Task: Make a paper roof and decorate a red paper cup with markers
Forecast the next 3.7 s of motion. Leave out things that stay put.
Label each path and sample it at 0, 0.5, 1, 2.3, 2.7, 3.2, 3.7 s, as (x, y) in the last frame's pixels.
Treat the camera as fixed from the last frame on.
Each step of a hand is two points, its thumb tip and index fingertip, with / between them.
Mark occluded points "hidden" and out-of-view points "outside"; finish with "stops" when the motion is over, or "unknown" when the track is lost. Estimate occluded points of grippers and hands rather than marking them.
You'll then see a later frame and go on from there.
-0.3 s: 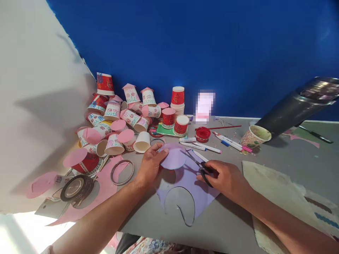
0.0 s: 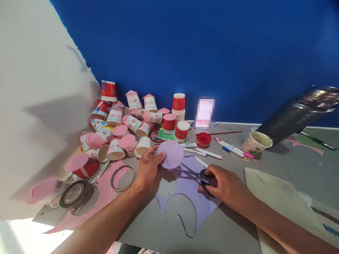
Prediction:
purple paper circle: (170, 154) (177, 162) (187, 169) (195, 179) stops
black-handled scissors: (200, 177) (201, 183) (204, 191) stops
left hand: (169, 152)/(164, 147) (180, 164)/(174, 156) (189, 173)/(186, 164) (197, 179)/(193, 181) (196, 180)/(191, 184) stops
right hand: (201, 185)/(208, 179) (209, 190)/(208, 186) (202, 182)/(194, 168) (198, 180)/(203, 184) (199, 179)/(206, 186) stops

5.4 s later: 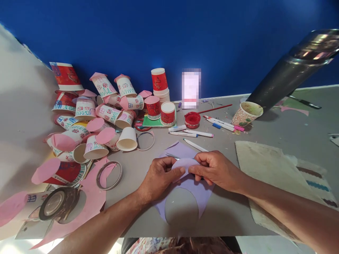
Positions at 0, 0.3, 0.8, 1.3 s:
right hand: (185, 170)/(198, 176) (187, 168)/(201, 175) (186, 167)/(195, 176) (189, 163)/(197, 171)

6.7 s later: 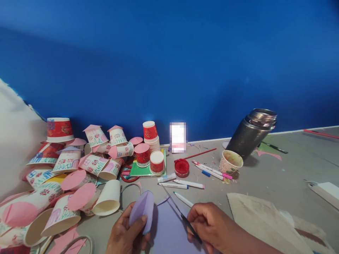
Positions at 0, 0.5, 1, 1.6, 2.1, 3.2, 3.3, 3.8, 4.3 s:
purple paper circle: hidden (147, 212) (150, 209) (150, 216) (148, 216) (151, 219) (151, 217) (152, 215) (154, 210)
black-handled scissors: (185, 219) (194, 193) (193, 219) (191, 237) (190, 246) outside outside (188, 253) (190, 250)
right hand: (189, 229)/(190, 229) (202, 199)/(191, 208) (189, 245)/(197, 238) outside outside outside outside outside outside

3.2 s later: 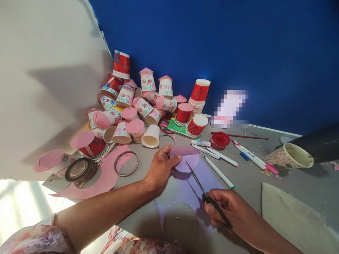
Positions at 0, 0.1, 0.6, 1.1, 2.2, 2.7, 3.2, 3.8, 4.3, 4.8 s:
purple paper circle: (185, 158) (185, 157) (188, 156) (190, 153) (189, 154) (190, 155) stops
black-handled scissors: (206, 195) (206, 194) (210, 192) stops
left hand: (185, 155)/(181, 154) (184, 154)/(181, 155) (176, 153)/(174, 153) (178, 155)/(175, 151) (184, 160)/(185, 155) (184, 162)/(186, 155) (185, 163)/(187, 156) (185, 164)/(187, 155) stops
right hand: (200, 207)/(216, 215) (200, 205)/(216, 213) (206, 199)/(220, 210) (213, 196)/(218, 211) (208, 198)/(215, 209) (206, 200)/(216, 210) (204, 202)/(217, 209) (204, 203)/(218, 210) (204, 202)/(218, 210) (203, 200)/(220, 207)

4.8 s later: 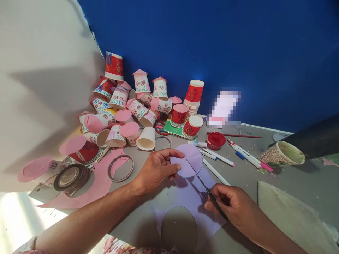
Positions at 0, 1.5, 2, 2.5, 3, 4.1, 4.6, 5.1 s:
purple paper circle: (187, 160) (186, 158) (187, 158) (191, 161) (195, 170) (204, 183) (205, 185) (203, 187)
black-handled scissors: (209, 192) (207, 181) (207, 180) (210, 184) (206, 192) (215, 202) stops
purple paper sheet with cutouts: (184, 194) (184, 194) (197, 198) (194, 198) (199, 202) stops
left hand: (184, 167)/(183, 158) (182, 166)/(180, 154) (181, 168)/(183, 157) (185, 172)/(185, 161) (190, 176)/(189, 166) (202, 189)/(197, 176) (201, 187)/(198, 178) (201, 191)/(195, 173)
right hand: (201, 203)/(218, 209) (208, 191)/(216, 192) (214, 189)/(213, 188) (215, 191)/(218, 191) (214, 198)/(213, 195) (213, 185)/(226, 201) (213, 184)/(227, 201) (213, 187)/(221, 199)

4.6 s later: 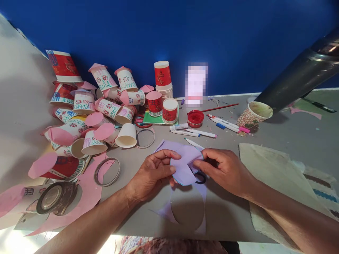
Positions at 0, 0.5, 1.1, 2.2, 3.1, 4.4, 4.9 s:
purple paper circle: (186, 164) (185, 166) (154, 147) (171, 148) (182, 171) (180, 175) (181, 179)
left hand: (180, 168)/(179, 160) (182, 170)/(177, 156) (165, 152)/(163, 150) (163, 147)/(175, 146) (178, 161)/(176, 163) (179, 165)/(174, 170) (179, 166)/(175, 172)
right hand: (193, 161)/(208, 172) (193, 163)/(203, 172) (207, 144)/(207, 148) (181, 158)/(186, 157) (182, 156)/(190, 165) (178, 168)/(185, 174) (180, 168)/(188, 177)

